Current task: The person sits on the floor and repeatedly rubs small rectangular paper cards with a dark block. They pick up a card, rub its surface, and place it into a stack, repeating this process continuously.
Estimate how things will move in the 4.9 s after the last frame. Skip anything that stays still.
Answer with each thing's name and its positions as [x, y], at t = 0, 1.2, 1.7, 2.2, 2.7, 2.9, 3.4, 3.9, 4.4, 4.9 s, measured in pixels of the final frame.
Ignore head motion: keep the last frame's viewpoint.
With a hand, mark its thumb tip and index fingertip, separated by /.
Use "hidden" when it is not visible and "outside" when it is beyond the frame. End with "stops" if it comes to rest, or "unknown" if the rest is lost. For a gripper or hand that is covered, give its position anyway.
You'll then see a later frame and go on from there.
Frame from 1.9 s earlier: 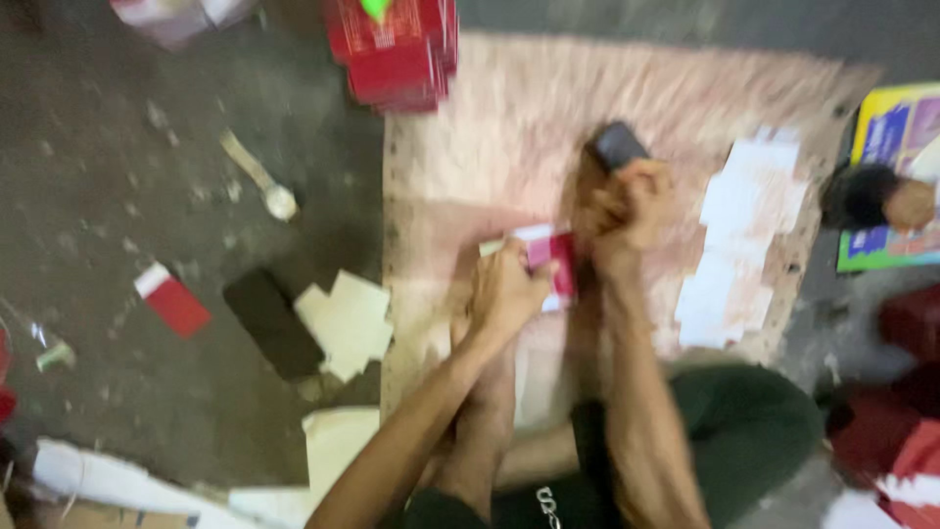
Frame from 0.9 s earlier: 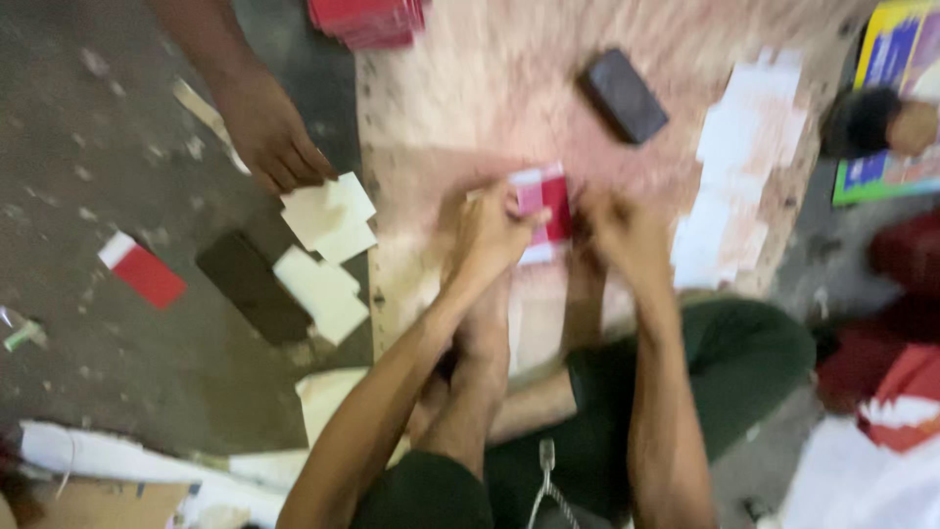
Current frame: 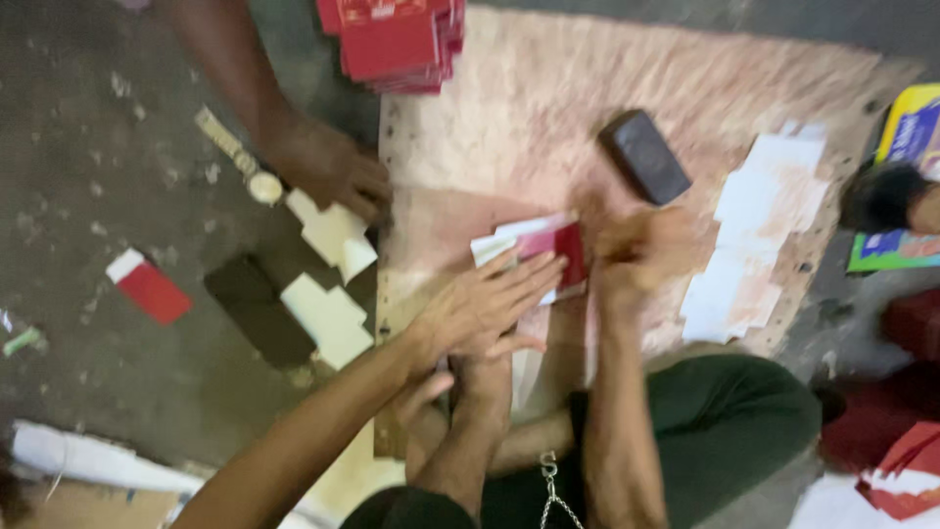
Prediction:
dark rectangular block: [646, 157] [605, 233] [554, 227] [591, 203] [632, 123] [671, 123] stops
bundle of red and white paper cards: [535, 260] [533, 263] [508, 242] [532, 257] [523, 238] [526, 234] outside outside stops
bundle of red and white paper cards: hidden hidden hidden hidden hidden hidden hidden outside [310, 26] [568, 249]
left hand: [545, 339]/[561, 256] [543, 315]/[547, 253] [527, 328]/[525, 279] [520, 310]/[525, 265] [539, 284]/[493, 224] [583, 273]/[545, 224] [293, 139]/[251, 91] outside [293, 76]/[262, 48] [562, 291]/[547, 218]
right hand: [565, 242]/[589, 231] [602, 198]/[633, 177] [569, 234]/[599, 212] [576, 215]/[602, 189] [599, 152]/[622, 116] [563, 264]/[592, 215] outside [409, 8]/outside [438, 90]/[462, 53] [581, 245]/[573, 234]

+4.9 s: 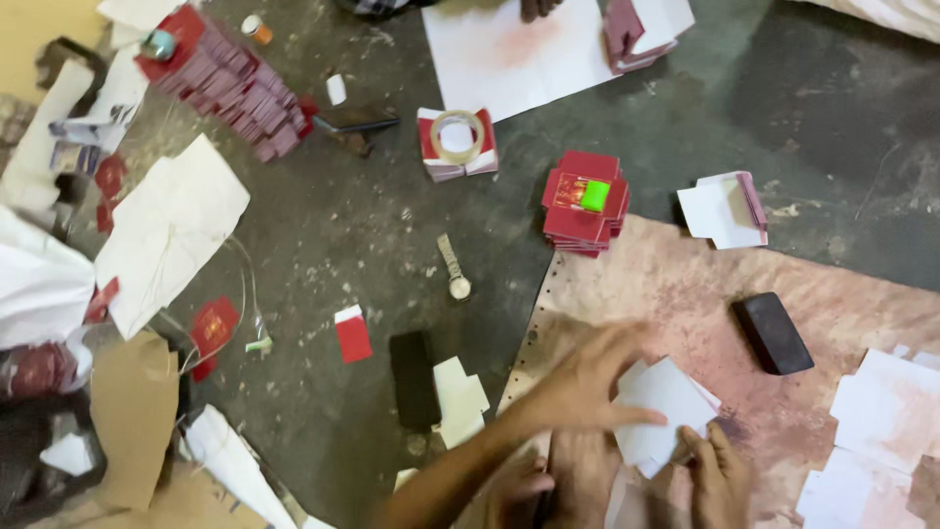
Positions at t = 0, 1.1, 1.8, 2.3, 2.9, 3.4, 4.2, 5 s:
bundle of red and white paper cards: [665, 414] [593, 462] [612, 414] [630, 378] [608, 403] [620, 396] [624, 404] [625, 390]
left hand: [652, 424]/[647, 362] [547, 464]/[584, 442] [571, 424]/[601, 407] [616, 417]/[618, 383] [617, 401]/[614, 388] [612, 448]/[648, 408] [627, 447]/[658, 410] [623, 517]/[660, 457]
right hand: [682, 430]/[676, 421] [632, 481]/[652, 430] [641, 436]/[640, 442] [646, 411]/[651, 410] [614, 413]/[623, 386] [653, 423]/[659, 396] [705, 404]/[712, 402] [741, 387]/[733, 394]

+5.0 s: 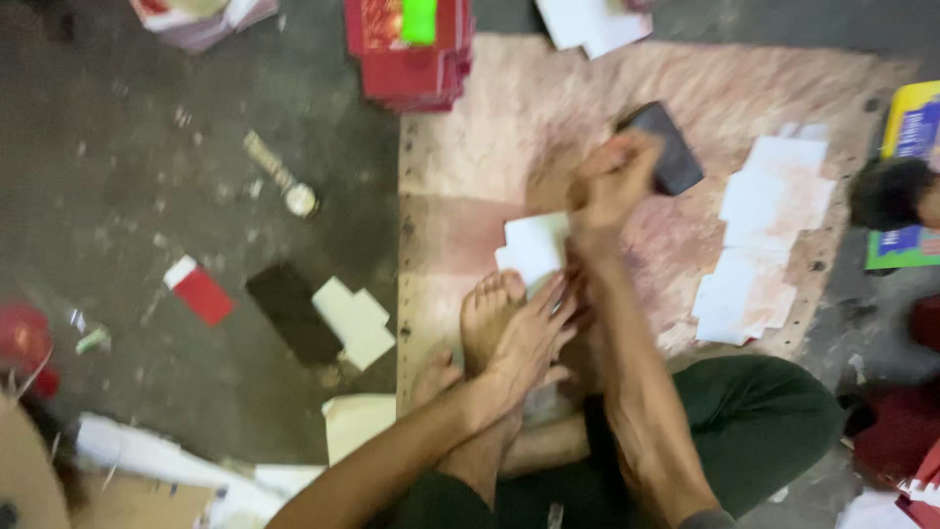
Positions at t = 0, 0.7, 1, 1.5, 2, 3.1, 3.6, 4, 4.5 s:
dark rectangular block: [664, 148] [664, 148] [664, 148] [631, 150] [587, 223] [575, 214] [621, 145] [639, 119] [639, 119]
bundle of red and white paper cards: [536, 253] [532, 278] [545, 261] [552, 267] [529, 255] [539, 259] [531, 261] [543, 303] [563, 283]
left hand: [563, 380]/[586, 310] [540, 340]/[535, 285] [567, 326]/[583, 252] [563, 310]/[582, 233] [550, 300]/[531, 226] [553, 305]/[501, 217] [527, 280]/[519, 245] [524, 300]/[531, 279] [530, 296]/[533, 260]
right hand: [656, 214]/[649, 225] [584, 279]/[589, 266] [560, 346]/[564, 310] [574, 177]/[606, 131] [579, 228]/[610, 201] [564, 228]/[591, 190] [599, 207]/[615, 177] [555, 312]/[556, 277] [589, 280]/[595, 252]

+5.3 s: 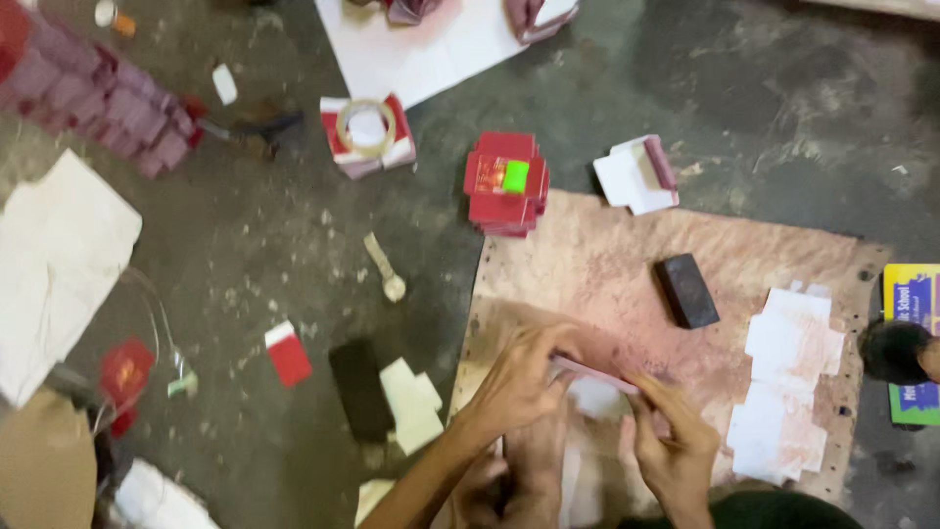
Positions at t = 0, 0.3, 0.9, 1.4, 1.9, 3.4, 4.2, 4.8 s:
bundle of red and white paper cards: [595, 384] [571, 416] [561, 404] [603, 353] [593, 364] [563, 377] [592, 385] [589, 408]
left hand: [567, 385]/[575, 358] [524, 444]/[557, 399] [532, 437]/[561, 409] [571, 398]/[589, 365] [584, 397]/[578, 361] [555, 392]/[560, 384] [610, 384]/[586, 346] [615, 393]/[584, 356]
right hand: [633, 409]/[644, 376] [593, 434]/[627, 370] [593, 436]/[595, 361] [641, 384]/[650, 383] [614, 393]/[615, 386] [564, 414]/[570, 384] [627, 416]/[617, 367] [640, 362]/[653, 344]

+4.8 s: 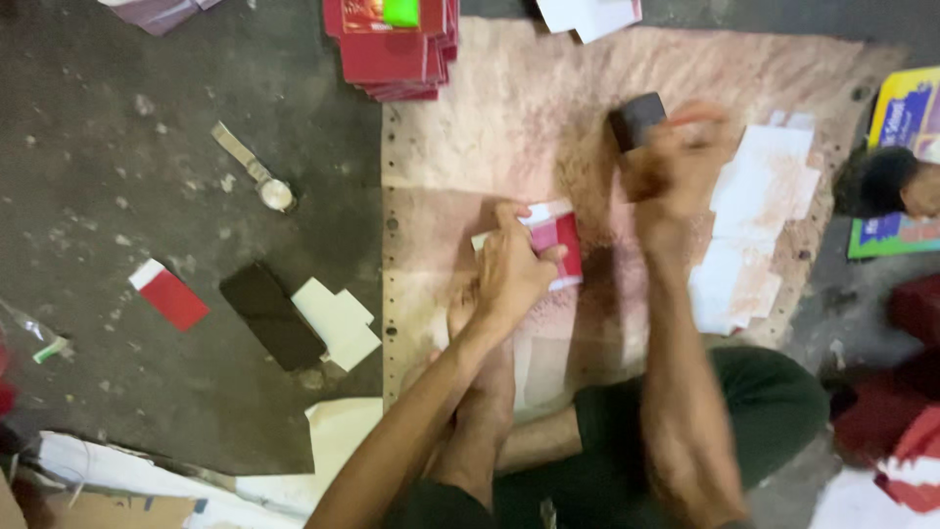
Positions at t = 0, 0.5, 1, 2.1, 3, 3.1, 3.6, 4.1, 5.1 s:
dark rectangular block: [645, 132] [645, 132] [645, 132] [645, 132] [596, 186] [575, 177] [577, 203] [575, 201] [705, 148]
bundle of red and white paper cards: [536, 247] [548, 206] [542, 201] [533, 213] [528, 203] [529, 186] [523, 197] [527, 230] [535, 262]
left hand: [565, 223]/[525, 182] [565, 196]/[538, 150] [569, 202]/[537, 161] [539, 288]/[566, 221] [544, 290]/[549, 225] [547, 285]/[550, 222] [538, 295]/[540, 244] [525, 286]/[530, 229] [518, 278]/[535, 255]
right hand: [598, 182]/[615, 154] [611, 174]/[616, 168] [586, 190]/[586, 193] [595, 263]/[601, 245] [587, 160]/[641, 131] [584, 184]/[624, 157] [574, 193]/[612, 166] [576, 191]/[609, 158] [563, 277]/[570, 239]

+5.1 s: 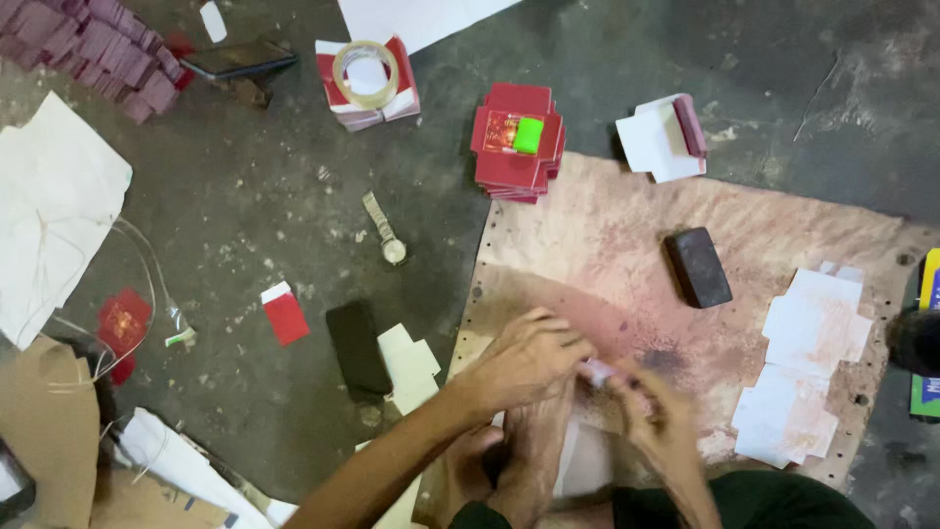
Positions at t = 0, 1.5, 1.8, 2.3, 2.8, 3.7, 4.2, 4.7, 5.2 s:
bundle of red and white paper cards: [592, 372] [574, 417] [555, 403] [561, 374] [600, 347] [579, 325] [585, 340] [595, 336] [591, 345]
left hand: [576, 381]/[594, 361] [529, 409]/[566, 379] [532, 397]/[558, 376] [526, 390]/[557, 357] [577, 373]/[593, 341] [561, 336]/[564, 328] [599, 341]/[583, 328] [608, 339]/[595, 324] [611, 330]/[603, 309]
right hand: [616, 392]/[624, 359] [581, 413]/[614, 331] [584, 425]/[556, 334] [586, 411]/[603, 320] [646, 357]/[656, 352] [571, 357]/[582, 332] [604, 358]/[609, 318] [645, 331]/[645, 301] [645, 299]/[650, 287]

